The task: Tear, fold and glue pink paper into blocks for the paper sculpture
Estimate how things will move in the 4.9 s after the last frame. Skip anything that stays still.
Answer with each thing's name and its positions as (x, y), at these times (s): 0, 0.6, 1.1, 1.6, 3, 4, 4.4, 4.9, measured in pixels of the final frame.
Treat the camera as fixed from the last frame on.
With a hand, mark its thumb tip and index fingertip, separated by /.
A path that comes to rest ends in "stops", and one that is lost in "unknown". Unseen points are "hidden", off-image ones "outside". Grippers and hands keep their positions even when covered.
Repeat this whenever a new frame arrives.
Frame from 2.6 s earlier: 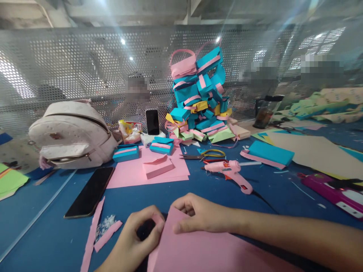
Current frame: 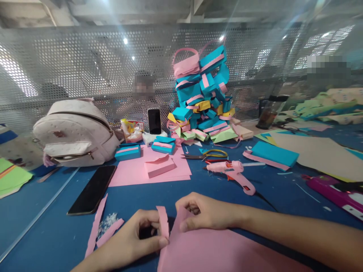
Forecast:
torn pink paper strip: (164, 246) (164, 244) (162, 246) (162, 247) (159, 254) (156, 251) (151, 249) (155, 253)
left hand: (172, 241)/(162, 245) (170, 247)/(162, 248) (171, 248)/(163, 248) (170, 259)/(163, 257) outside/(165, 269) outside outside outside

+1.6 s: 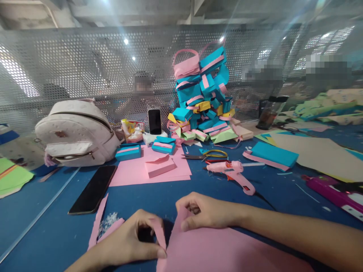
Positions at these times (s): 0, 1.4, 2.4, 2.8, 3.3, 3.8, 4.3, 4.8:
large pink paper sheet: (218, 253) (220, 254) (220, 254) (219, 254) (220, 254) (223, 257) outside outside
torn pink paper strip: (162, 246) (160, 252) (157, 250) (152, 248) (155, 251) (154, 249) outside outside
left hand: (170, 257)/(164, 255) outside/(166, 268) outside outside outside outside outside outside
right hand: (181, 234)/(189, 225) (182, 234)/(189, 226) (182, 233)/(190, 224) (181, 232)/(189, 224) (181, 231)/(190, 223) (182, 231)/(190, 223) (184, 236)/(188, 228) (186, 246)/(190, 235)

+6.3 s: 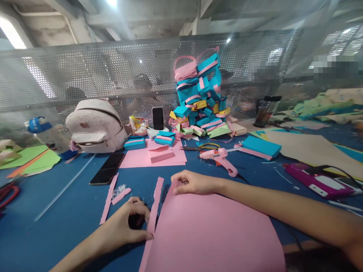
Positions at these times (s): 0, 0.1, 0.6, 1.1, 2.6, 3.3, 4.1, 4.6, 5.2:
large pink paper sheet: (213, 234) (213, 234) (213, 235) (213, 235) (180, 232) (174, 206) (191, 200) (191, 196) (195, 197)
torn pink paper strip: (151, 226) (151, 228) (150, 228) (148, 227) (149, 216) (140, 168) (144, 186) (143, 183) (146, 185)
left hand: (153, 236)/(148, 230) (153, 237)/(148, 231) (151, 238)/(148, 232) (152, 243)/(149, 237) (145, 222)/(144, 222) (142, 176)/(139, 182) (144, 192)/(141, 196) (145, 190)/(143, 193) (146, 194)/(144, 197)
right hand: (173, 195)/(178, 193) (174, 195)/(178, 193) (173, 194)/(178, 193) (173, 195)/(179, 193) (206, 201)/(210, 200) (202, 211)/(200, 200) (195, 165)/(196, 168) (197, 166)/(198, 171) (199, 167)/(200, 171)

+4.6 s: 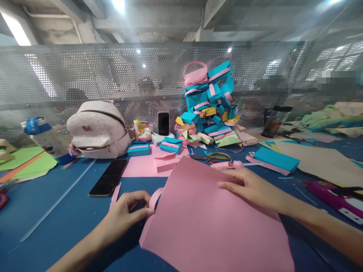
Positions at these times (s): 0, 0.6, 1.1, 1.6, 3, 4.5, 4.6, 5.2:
large pink paper sheet: (213, 221) (219, 223) (221, 223) (224, 223) (200, 249) (188, 224) stops
torn pink paper strip: (153, 200) (156, 203) (155, 208) (155, 207) (153, 182) (202, 229) stops
left hand: (156, 209)/(152, 213) (158, 215)/(154, 218) (159, 218)/(155, 222) (160, 218)/(154, 221) (142, 181)/(139, 185) (181, 202)/(179, 218) (184, 207)/(179, 220) (182, 206)/(178, 220)
right hand: (217, 182)/(216, 187) (221, 184)/(218, 187) (223, 185)/(218, 188) (227, 184)/(217, 183) outside/(267, 268) (181, 200)/(187, 207) (182, 200)/(188, 206) (183, 201)/(192, 204)

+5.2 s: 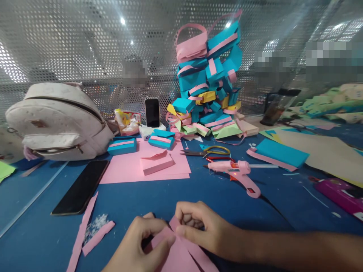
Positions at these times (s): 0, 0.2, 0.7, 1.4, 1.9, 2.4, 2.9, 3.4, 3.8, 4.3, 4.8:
large pink paper sheet: (178, 258) (177, 258) (176, 257) outside hidden hidden outside outside outside (190, 267) (182, 240)
torn pink paper strip: (197, 252) (199, 253) (200, 240) (179, 224) (179, 195) (158, 170) stops
left hand: (172, 231)/(167, 249) (176, 236)/(168, 251) (178, 237)/(175, 248) outside unknown
right hand: (173, 231)/(185, 232) (176, 236)/(188, 234) (176, 212)/(186, 218) (175, 220)/(175, 212) (152, 179)/(141, 189) (116, 168)/(117, 164) (190, 265)/(175, 231) (192, 231)/(205, 224) (184, 210)/(178, 209) (191, 253)/(177, 204) (193, 253)/(176, 202)

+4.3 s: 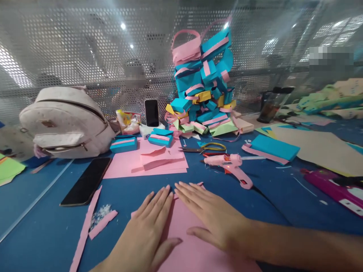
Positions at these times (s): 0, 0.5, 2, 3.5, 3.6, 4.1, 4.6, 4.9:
large pink paper sheet: (184, 246) (178, 224) (214, 264) (190, 232) (189, 233) (190, 233) (191, 236) (185, 235)
left hand: (178, 237)/(177, 196) (180, 244)/(180, 195) (151, 204)/(157, 206) (146, 224)/(163, 213) (146, 226)/(165, 214) (147, 226)/(166, 214) (147, 225)/(166, 212) (149, 237)/(162, 218)
right hand: (186, 235)/(175, 194) (188, 235)/(173, 192) (165, 196)/(164, 201) (168, 198)/(166, 200) (169, 199)/(168, 202) (168, 201)/(169, 204) (168, 202)/(171, 207) (176, 201)/(171, 205)

